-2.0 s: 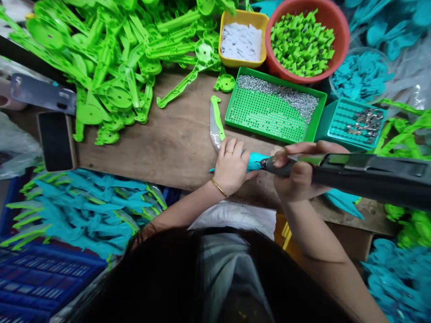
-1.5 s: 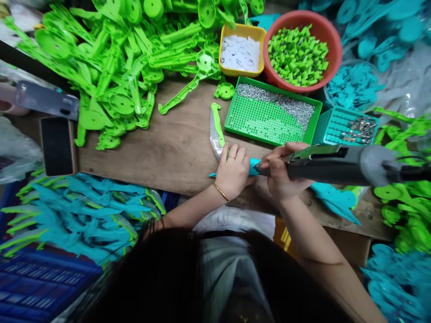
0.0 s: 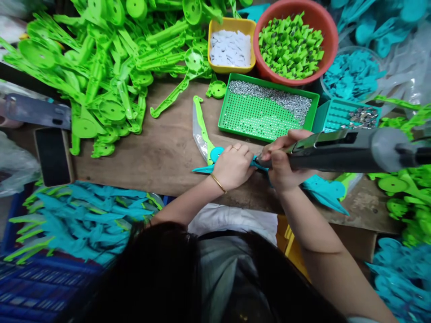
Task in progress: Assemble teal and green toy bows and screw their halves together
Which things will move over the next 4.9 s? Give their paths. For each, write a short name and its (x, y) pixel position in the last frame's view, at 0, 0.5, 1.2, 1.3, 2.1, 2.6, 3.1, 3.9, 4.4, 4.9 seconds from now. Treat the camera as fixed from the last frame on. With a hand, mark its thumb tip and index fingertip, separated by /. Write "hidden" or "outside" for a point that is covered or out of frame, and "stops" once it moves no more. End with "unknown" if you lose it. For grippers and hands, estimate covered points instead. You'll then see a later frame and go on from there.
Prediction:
teal and green toy bow: (264, 168) (274, 171) (279, 171) (279, 171) (280, 170) (280, 171) (279, 171) (245, 181) (253, 173) (254, 164)
grey electric screwdriver: (337, 153) (355, 99) (405, 165) (401, 162) (372, 112) (419, 128) (402, 218) outside (368, 107) (409, 172)
left hand: (255, 165)/(249, 160) (255, 167)/(249, 158) (279, 192)/(272, 156) (279, 191)/(272, 155) (281, 192)/(271, 155) (281, 196)/(272, 156) (278, 191)/(276, 154) (245, 200)/(242, 165) (260, 181)/(249, 164) (262, 173)/(255, 158)
right hand: (269, 156)/(292, 136) (307, 92)/(322, 78) (351, 150)/(374, 135) (335, 152)/(358, 139) (322, 105)/(333, 89) (378, 117)/(399, 103) (343, 197)/(369, 189) outside (321, 99)/(319, 99) (352, 149)/(365, 137)

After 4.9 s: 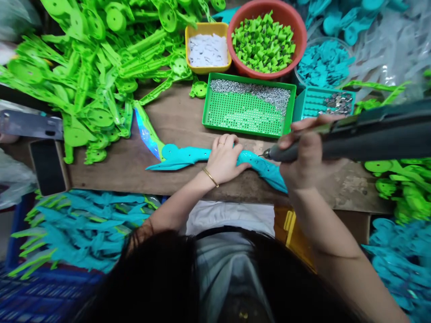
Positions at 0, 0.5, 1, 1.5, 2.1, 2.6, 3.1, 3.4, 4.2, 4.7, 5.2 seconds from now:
teal and green toy bow: (241, 157) (240, 157) (242, 159) (241, 158) (241, 157) (241, 158) (241, 157) (240, 157) (232, 161) (231, 162) (227, 160)
grey electric screwdriver: (357, 140) (326, 148) (336, 82) (354, 89) (336, 156) (343, 80) (361, 90) (360, 162) (372, 81) (346, 76) (415, 176)
left hand: (250, 164)/(242, 151) (249, 163)/(243, 151) (250, 164)/(245, 149) (250, 164)/(243, 149) (250, 163)/(244, 149) (250, 164)/(243, 149) (250, 164)/(243, 150) (250, 164)/(244, 149) (269, 187)/(266, 185) (288, 189)/(281, 195) (283, 181)/(279, 188)
right hand: (309, 126)/(320, 114) (268, 152)/(282, 138) (293, 83)/(303, 69) (307, 91)/(319, 81) (272, 156)/(290, 139) (298, 81)/(306, 68) (323, 86)/(341, 67) (317, 157)/(344, 141) (340, 68)/(346, 67) (310, 69)/(312, 68) (377, 169)/(397, 148)

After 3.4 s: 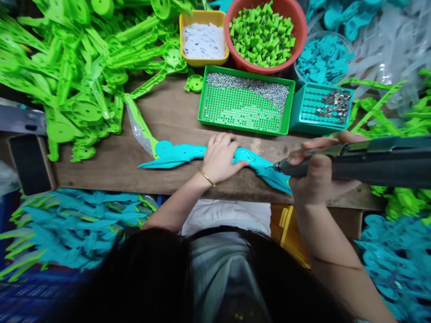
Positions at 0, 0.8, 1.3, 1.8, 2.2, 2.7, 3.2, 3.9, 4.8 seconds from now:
teal and green toy bow: (237, 155) (228, 160) (228, 160) (224, 158) stops
grey electric screwdriver: (360, 161) (374, 78) (346, 73) (414, 176) (393, 171) (404, 102) (348, 86) (416, 224) (407, 208)
left hand: (247, 162)/(241, 148) (266, 186)/(263, 184) (285, 188)/(277, 194) (279, 180)/(275, 187) (285, 180)/(275, 187) (284, 182)/(274, 188) (282, 181)/(274, 189) (278, 177)/(275, 187) (277, 177)/(275, 187)
right hand: (316, 157)/(344, 139) (342, 63)/(347, 63) (310, 64)/(312, 63) (376, 169)/(396, 148) (329, 166)/(342, 147) (354, 95)/(365, 85) (306, 81)/(313, 79) (374, 208)/(404, 199) (340, 192)/(368, 180)

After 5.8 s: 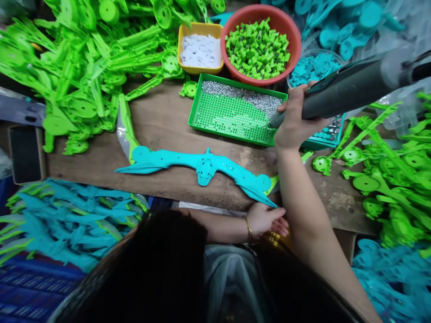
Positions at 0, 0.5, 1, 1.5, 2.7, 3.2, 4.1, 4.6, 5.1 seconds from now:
teal and green toy bow: (206, 168) (205, 167) (205, 166) (206, 167) (205, 167) (204, 167) (205, 168) (204, 168) (197, 174)
grey electric screwdriver: (340, 92) (339, 93) hidden (367, 225) (348, 92) outside (407, 98) (366, 98) outside
left hand: (288, 209)/(284, 216) (289, 208)/(284, 221) (262, 202)/(260, 170) (262, 200)/(259, 171) (269, 208)/(274, 181) (270, 206)/(272, 183) (270, 206)/(273, 183) (269, 207)/(272, 184) (255, 221)/(261, 198)
right hand: (297, 90)/(304, 88) (293, 92)/(294, 82) (340, 206)/(364, 187) (293, 202)/(313, 189) (294, 90)/(297, 90) (377, 175)/(389, 167) (324, 110)/(338, 102) (299, 110)/(311, 104) (399, 155)/(405, 156)

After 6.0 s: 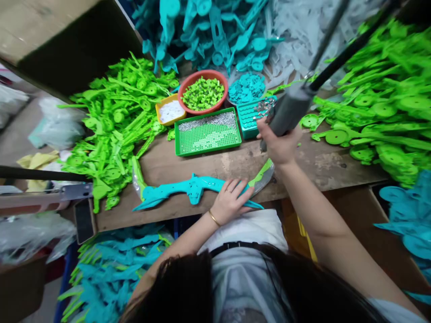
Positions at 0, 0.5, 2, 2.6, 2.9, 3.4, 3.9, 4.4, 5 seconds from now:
teal and green toy bow: (195, 188) (185, 189) (250, 171) (244, 179) (247, 176) (234, 176) (212, 171) (190, 182) (175, 176)
grey electric screwdriver: (286, 115) (249, 85) stops
left hand: (253, 208)/(251, 189) (249, 205)/(253, 186) (149, 189)/(135, 178) (183, 209)/(175, 194) (186, 202)/(174, 200) (175, 215)/(173, 202) (133, 211)/(139, 198) (256, 178)/(247, 153) (240, 182)/(241, 161)
right hand: (261, 122)/(267, 120) (285, 216)/(279, 179) (225, 174)/(223, 172) (181, 205)/(171, 196) (175, 210)/(168, 193) (169, 207)/(161, 192) (226, 188)/(225, 164) (270, 164)/(280, 151) (267, 180)/(263, 187)

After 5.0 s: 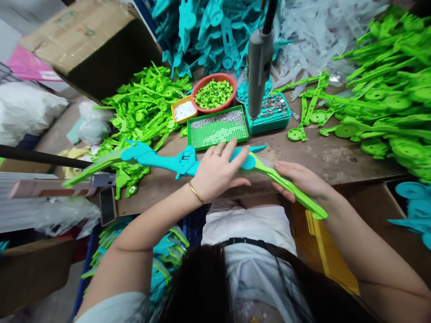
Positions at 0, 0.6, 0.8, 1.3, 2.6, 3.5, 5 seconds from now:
teal and green toy bow: (187, 161) (180, 170) (181, 171) (199, 170) (212, 168) (255, 163) (250, 157)
left hand: (245, 169)/(246, 149) (239, 183)/(236, 171) (241, 184)/(235, 173) (257, 186)/(251, 176) (207, 173)/(202, 159) (184, 179)/(184, 174) (152, 177)/(138, 168)
right hand: (270, 166)/(267, 175) (284, 183)/(282, 181) (281, 186)/(281, 175) (303, 187)/(305, 174) (249, 174)/(248, 158) unknown

